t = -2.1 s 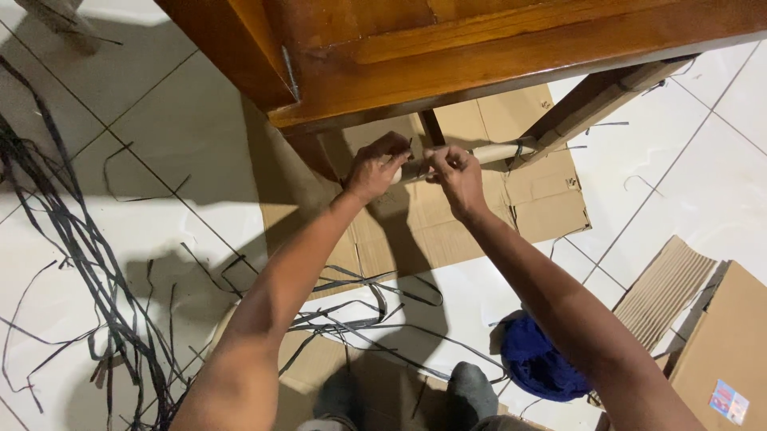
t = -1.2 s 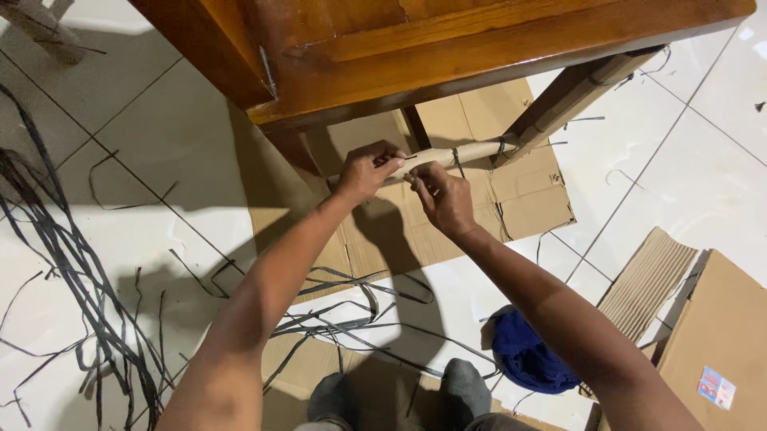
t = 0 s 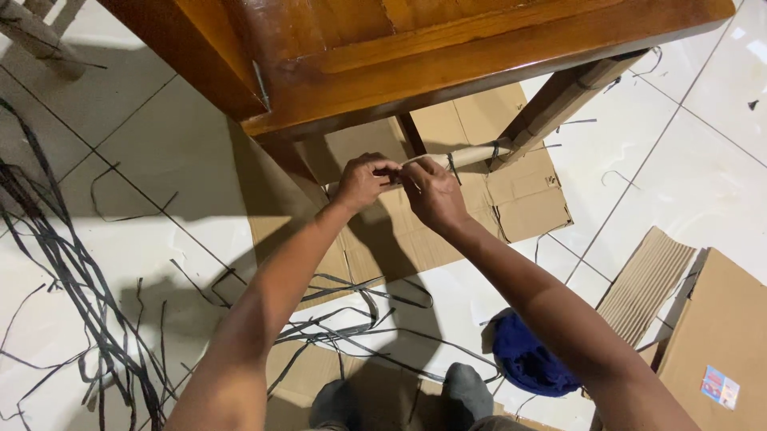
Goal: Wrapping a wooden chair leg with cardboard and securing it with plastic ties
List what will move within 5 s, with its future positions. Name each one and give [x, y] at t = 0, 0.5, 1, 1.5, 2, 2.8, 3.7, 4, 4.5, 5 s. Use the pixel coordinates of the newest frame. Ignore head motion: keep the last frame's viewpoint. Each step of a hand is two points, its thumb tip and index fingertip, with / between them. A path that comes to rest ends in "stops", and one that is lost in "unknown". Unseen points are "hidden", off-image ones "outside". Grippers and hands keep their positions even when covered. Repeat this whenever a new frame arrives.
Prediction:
left hand: [399, 181]/[397, 164] [398, 176]/[395, 167] [398, 177]/[397, 170] [396, 173]/[395, 169] [398, 166]/[396, 164] [401, 170]/[396, 167] [387, 154]/[385, 153] [385, 153]/[384, 154] [385, 153]/[383, 154] [398, 165]/[397, 165]
right hand: [407, 177]/[405, 177] [407, 178]/[408, 176] [410, 170]/[417, 165] [406, 177]/[406, 175] [410, 182]/[407, 179] [411, 172]/[410, 176] [414, 194]/[416, 193] [418, 195]/[412, 183] [418, 195]/[411, 190] [407, 176]/[402, 173]

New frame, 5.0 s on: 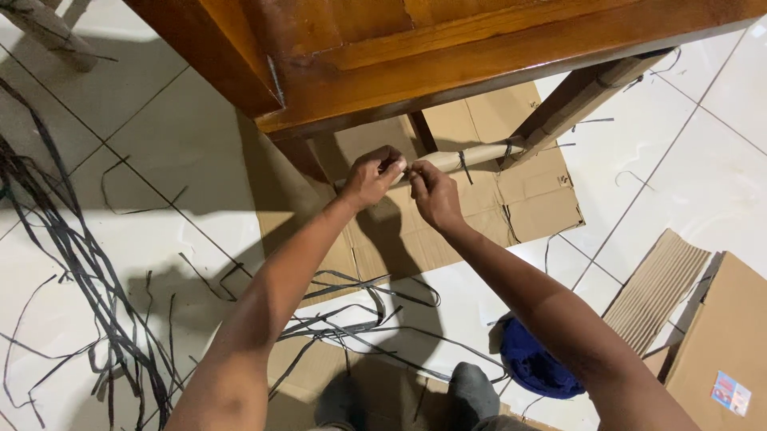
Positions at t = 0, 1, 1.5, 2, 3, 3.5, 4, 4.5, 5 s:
right hand: [412, 175]/[407, 172] [411, 166]/[421, 174] [411, 168]/[416, 165] [412, 173]/[412, 171] [405, 172]/[411, 176] [409, 178]/[416, 180] [412, 185]/[420, 185] [413, 190]/[420, 197] [410, 197]/[414, 204]

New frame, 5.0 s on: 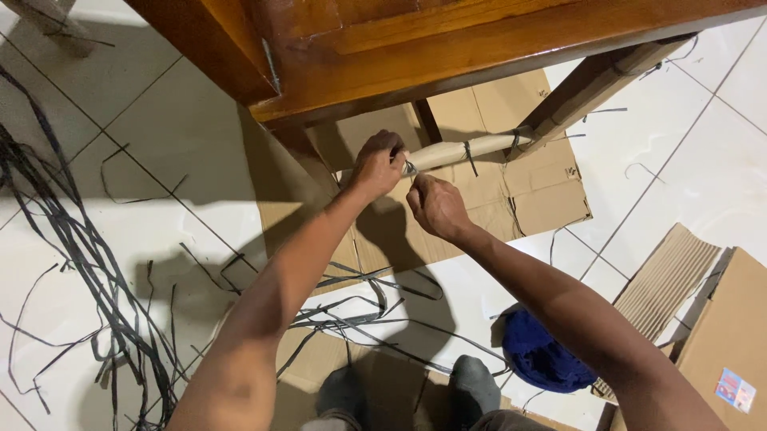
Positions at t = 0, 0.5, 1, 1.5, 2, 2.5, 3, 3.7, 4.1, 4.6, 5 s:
bunch of long black plastic strips: [352, 309] [352, 309] [352, 309] [352, 309] [352, 309] [352, 309] [352, 309] [308, 303] [275, 320] [234, 346] [246, 334]
left hand: [405, 152]/[400, 151] [388, 168]/[394, 164] [326, 243]/[345, 231] [203, 276]/[209, 272] [249, 276]/[231, 284] [229, 236]/[228, 243] [253, 255]/[237, 253] [257, 231]/[254, 237] [196, 277]/[190, 290] [163, 403]/[155, 426] [150, 429]/outside
right hand: [412, 191]/[417, 198] [417, 216]/[423, 219] [424, 272]/[428, 272] [386, 311]/[391, 306] [365, 317]/[369, 312] [370, 310]/[375, 308] [375, 295]/[378, 293] [375, 290]/[377, 287] [329, 309]/[329, 308] [287, 380]/[243, 334] [303, 280]/[282, 282]

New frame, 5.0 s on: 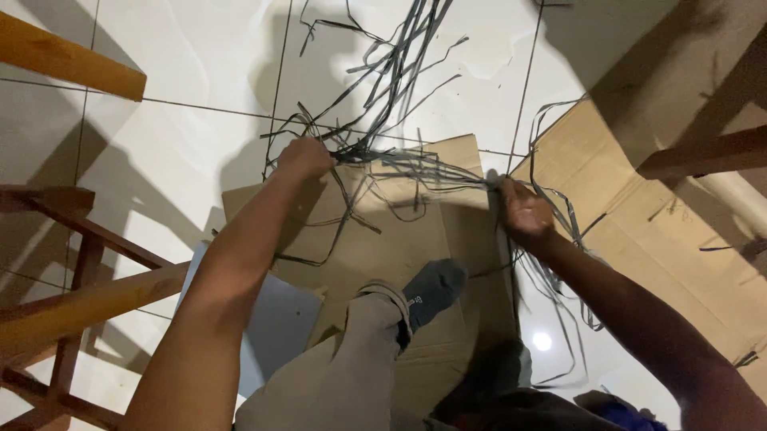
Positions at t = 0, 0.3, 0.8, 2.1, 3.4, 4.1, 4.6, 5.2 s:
short black plastic tie: hidden hidden [395, 162] [446, 85] [674, 228] [690, 183] [725, 186] [719, 198]
bunch of long black plastic strips: [425, 170] [447, 155] [451, 171] [476, 174] [567, 249] stops
left hand: [330, 153]/[316, 164] [351, 182]/[331, 193] [372, 169]/[365, 179] [443, 137]/[438, 133] [679, 183]/[729, 178] [689, 187]/[687, 176] [751, 175]/[735, 172] [711, 172]/[711, 174]
right hand: [524, 188]/[511, 171] [533, 200]/[549, 201] [506, 199]/[531, 189] [517, 191]/[521, 186] [661, 267]/[643, 261] [687, 198]/[686, 189] [696, 194]/[683, 195] [712, 205]/[697, 198]

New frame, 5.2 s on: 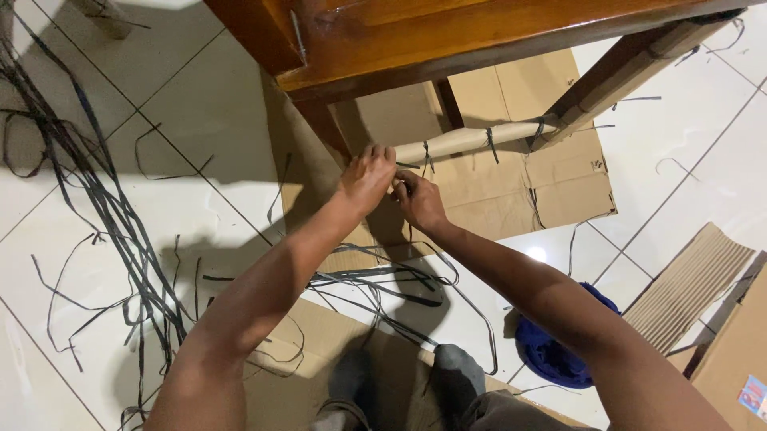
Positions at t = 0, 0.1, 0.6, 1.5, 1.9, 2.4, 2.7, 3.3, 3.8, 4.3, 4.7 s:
short black plastic tie: [400, 170] [399, 170] [394, 177] [389, 180] [391, 169] [396, 166] [395, 167] [386, 161] [378, 166] [385, 167] [393, 171]
left hand: [383, 160]/[381, 163] [384, 163]/[380, 162] [380, 164]/[379, 159] [379, 159]/[380, 167] [383, 163]/[385, 165] [385, 159]/[386, 157] [383, 160]/[389, 153] [384, 178]/[382, 177] [367, 173]/[365, 171] [377, 170]/[374, 170] [381, 135]/[383, 143]
right hand: [398, 181]/[393, 180] [399, 180]/[399, 179] [387, 186]/[387, 194] [397, 196]/[383, 189] [395, 175]/[387, 171] [397, 163]/[401, 159] [396, 168]/[397, 168] [394, 173]/[393, 180] [392, 182]/[396, 186] [397, 181]/[399, 182] [394, 182]/[393, 180]

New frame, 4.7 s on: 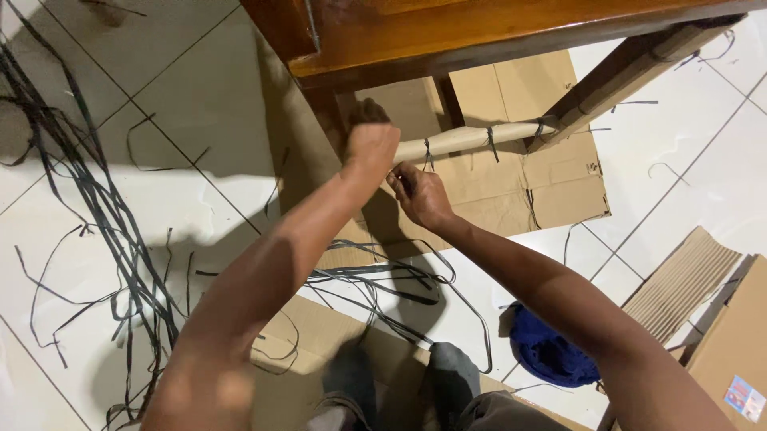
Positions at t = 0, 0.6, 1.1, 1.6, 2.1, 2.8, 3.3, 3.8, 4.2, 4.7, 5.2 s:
short black plastic tie: [393, 171] [392, 174] [392, 165] [393, 160] [394, 157] [389, 158] [392, 152] [393, 147] [391, 150] [391, 143] [390, 152]
left hand: [381, 135]/[383, 143] [356, 110]/[377, 99] [391, 138]/[388, 125] [402, 123]/[399, 96] [395, 174]/[384, 176] [385, 156]/[376, 156] [379, 161]/[375, 148] [381, 166]/[377, 143] [381, 160]/[377, 149] [384, 154]/[379, 142] [382, 157]/[379, 150]
right hand: [394, 182]/[394, 180] [397, 197]/[399, 193] [402, 177]/[393, 163] [390, 169]/[389, 166] [399, 165]/[396, 167] [395, 168]/[394, 166] [393, 170]/[398, 177] [395, 167]/[394, 164] [393, 150]/[397, 153] [391, 144]/[400, 143] [392, 153]/[393, 149]

